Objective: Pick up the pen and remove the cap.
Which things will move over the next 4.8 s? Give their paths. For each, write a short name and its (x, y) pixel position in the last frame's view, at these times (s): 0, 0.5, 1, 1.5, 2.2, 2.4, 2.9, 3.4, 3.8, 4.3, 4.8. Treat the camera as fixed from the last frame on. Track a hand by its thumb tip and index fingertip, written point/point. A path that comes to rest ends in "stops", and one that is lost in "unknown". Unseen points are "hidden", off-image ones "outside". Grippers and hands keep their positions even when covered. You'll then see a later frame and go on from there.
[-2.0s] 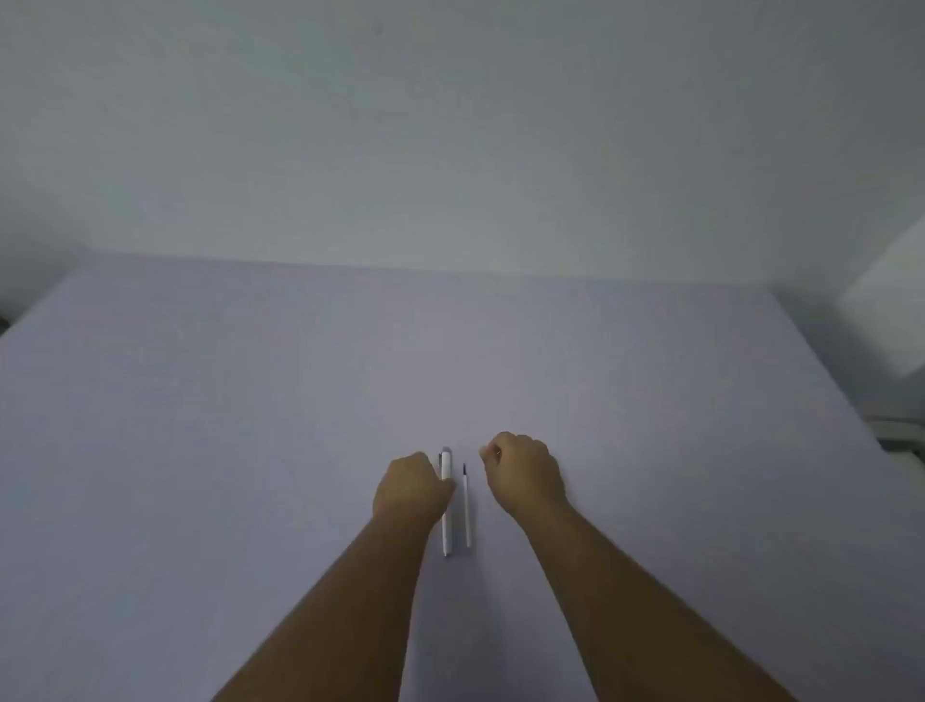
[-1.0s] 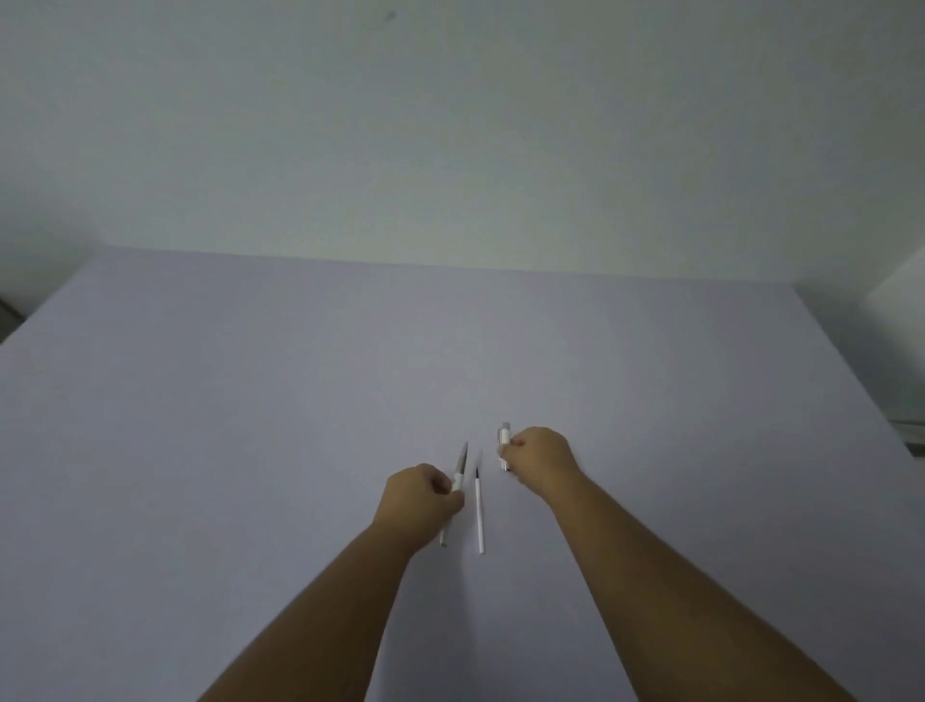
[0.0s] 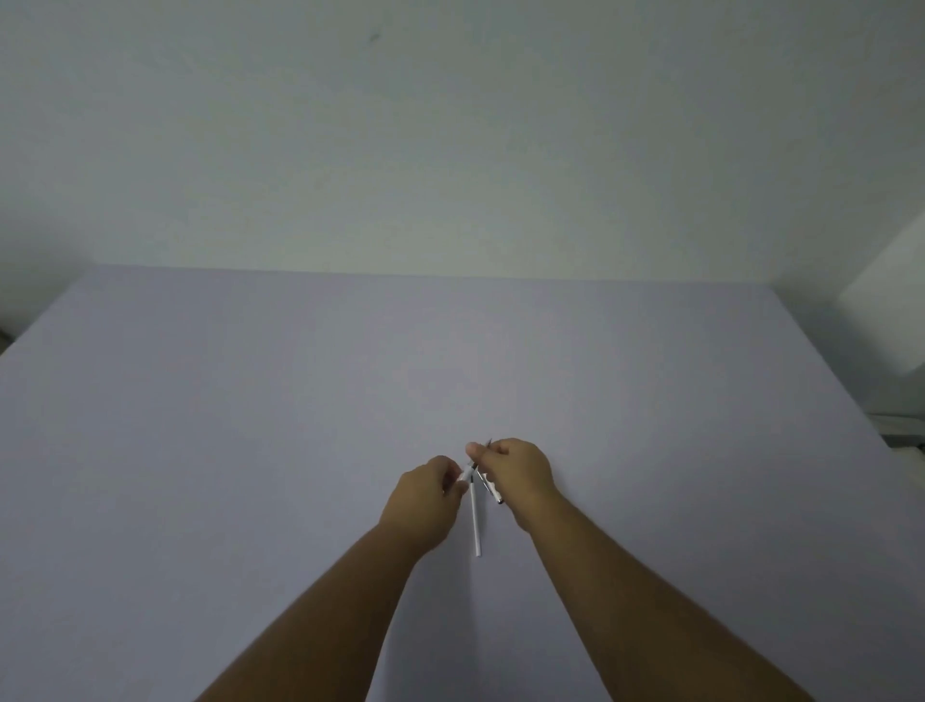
white pen barrel: (462, 478) (460, 464) (448, 454) (460, 448) (468, 441) (470, 443) (466, 445) (467, 440) (464, 438) (460, 465) (458, 475)
silver pen tip section: (478, 457) (479, 449) (469, 440) (481, 434) (492, 424) (494, 427) (486, 430) (496, 412) (502, 398) (504, 465) (507, 471)
clear refill with dark ink: hidden hidden hidden hidden hidden hidden hidden (481, 428) (483, 420) (476, 448) (474, 458)
left hand: (460, 474)/(456, 477) (454, 458)/(469, 476) (438, 448)/(453, 462) (446, 439)/(459, 451) (454, 436)/(468, 449) (457, 439)/(472, 454) (451, 441)/(466, 455) (457, 437)/(472, 448) (465, 430)/(476, 434) (458, 457)/(466, 462) (456, 467)/(465, 472)
right hand: (468, 441)/(478, 467) (471, 433)/(475, 454) (466, 430)/(465, 433) (472, 426)/(472, 434) (480, 421)/(479, 421) (485, 421)/(482, 422) (481, 415)/(480, 427) (496, 411)/(483, 399) (502, 395)/(490, 382) (519, 471)/(504, 464) (515, 476)/(505, 472)

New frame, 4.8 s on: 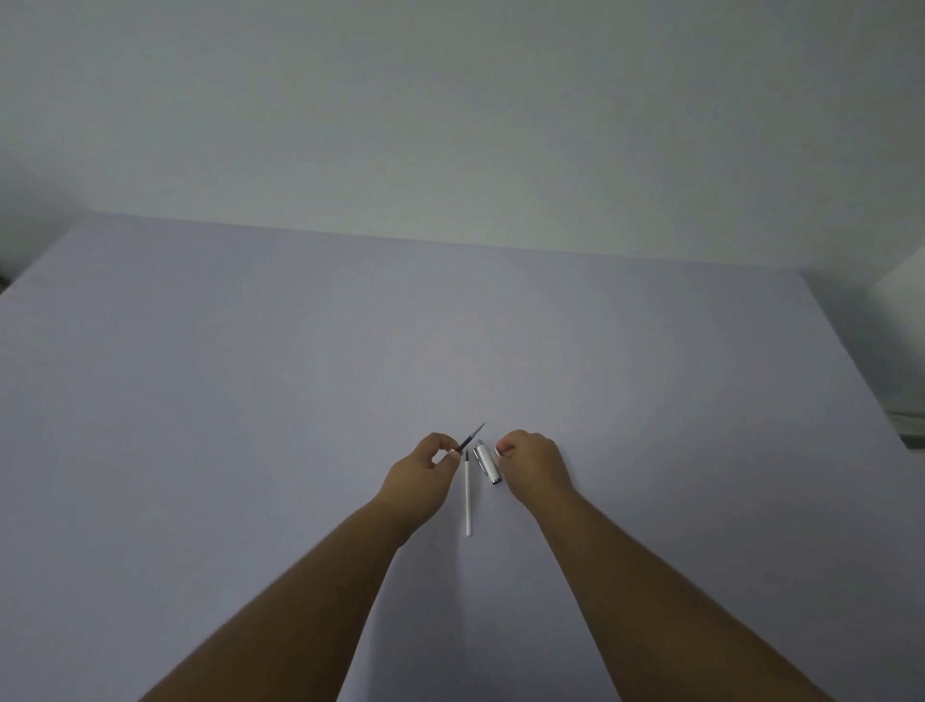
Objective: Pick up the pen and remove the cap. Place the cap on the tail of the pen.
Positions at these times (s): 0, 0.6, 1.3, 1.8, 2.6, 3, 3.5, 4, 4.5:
white pen barrel: (452, 454) (457, 448) (444, 457) (444, 458) (429, 470) (447, 467) (463, 462) (452, 462) (453, 465)
white pen refill: (468, 494) (468, 494) (468, 494) (468, 494) (462, 456) (485, 426) (482, 442) (465, 437) (466, 441)
clear refill with dark ink: (470, 439) (472, 434) (538, 475) (522, 483) stops
left hand: (451, 446)/(460, 452) (455, 438)/(465, 444) (442, 452)/(449, 458) (444, 460)/(447, 457) (432, 471)/(424, 473) (450, 469)/(443, 470) (468, 462)/(463, 462) (458, 460)/(462, 441) (455, 465)/(461, 446)
right hand: (513, 458)/(502, 453) (487, 429)/(477, 426) (525, 440)/(526, 442) (529, 449)/(527, 446) (466, 450)/(466, 458) (486, 427)/(476, 436) (489, 422)/(487, 429) (514, 449)/(513, 465) (507, 445)/(518, 459)

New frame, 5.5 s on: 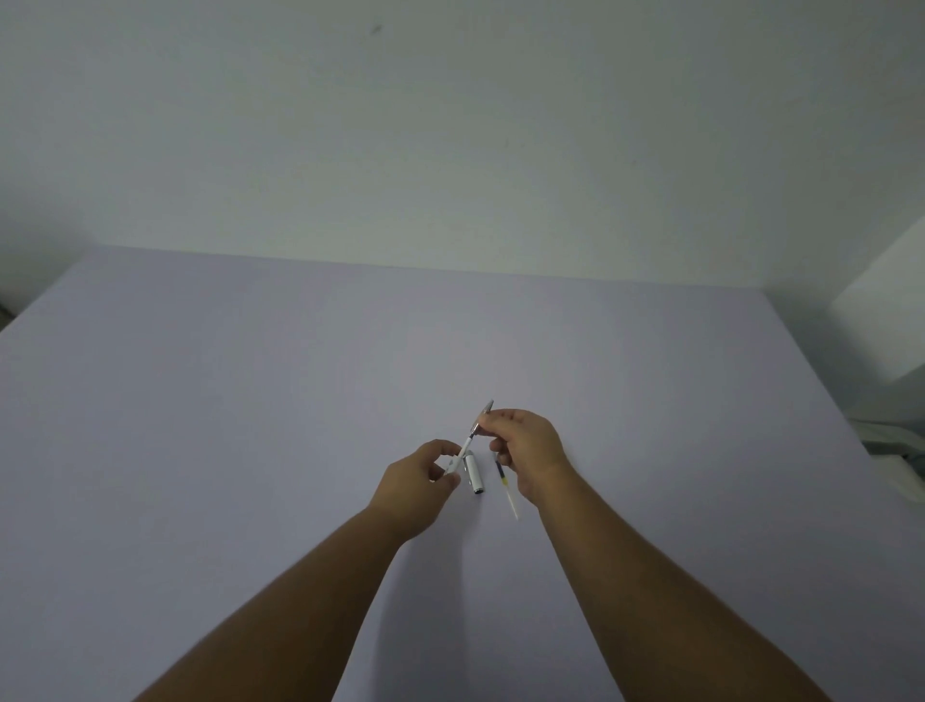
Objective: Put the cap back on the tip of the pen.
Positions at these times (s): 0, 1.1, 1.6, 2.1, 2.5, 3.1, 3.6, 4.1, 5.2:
white pen barrel: (452, 468) (458, 450) (462, 451) stops
left hand: (455, 467)/(461, 452) (461, 450)/(457, 448) (467, 453)/(460, 450) stops
right hand: (482, 417)/(479, 423) (463, 412)/(469, 430) (469, 407)/(475, 431) (465, 408)/(485, 427) (461, 407)/(475, 424) (464, 397)/(483, 427) (465, 410)/(480, 428) stops

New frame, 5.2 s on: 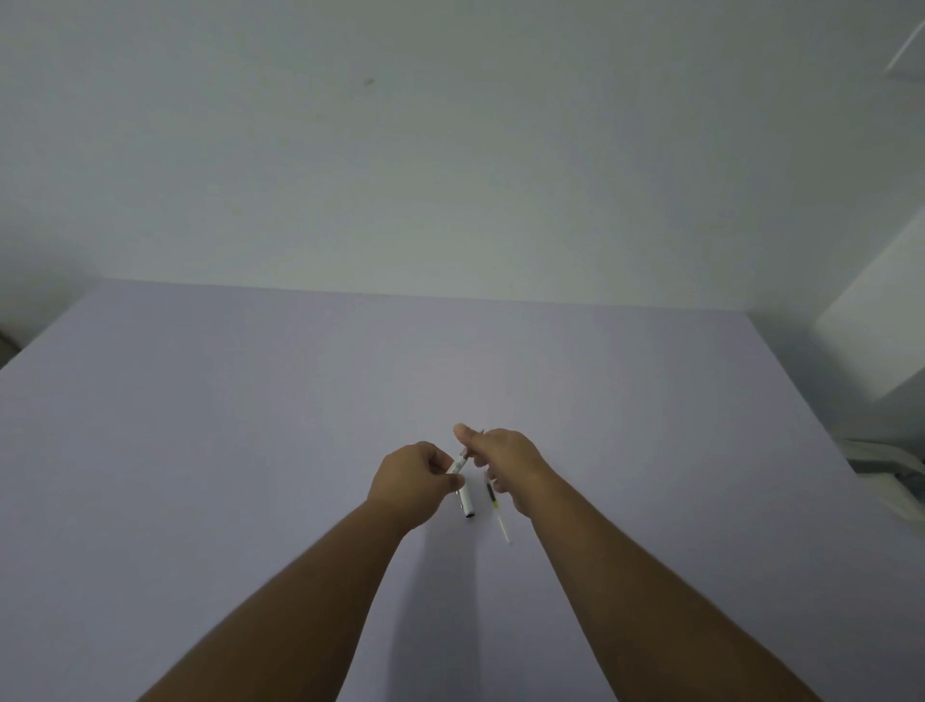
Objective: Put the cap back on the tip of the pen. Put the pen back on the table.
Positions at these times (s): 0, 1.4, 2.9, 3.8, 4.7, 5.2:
white pen barrel: (455, 468) (419, 497) (431, 507) (451, 515) stops
white pen cap with clip: (465, 499) (465, 499) (451, 446) (457, 466) stops
silver pen tip section: (468, 449) (434, 450) hidden hidden hidden hidden
left hand: (460, 473)/(450, 469) (431, 483)/(420, 483) (447, 491)/(435, 492) (463, 498)/(451, 498) (466, 497)/(450, 507) (466, 500)/(448, 510)
right hand: (457, 428)/(466, 454) (477, 463)/(478, 479) (448, 446)/(445, 454) (498, 499)/(505, 497) (485, 494)/(488, 496) (483, 492)/(487, 497)

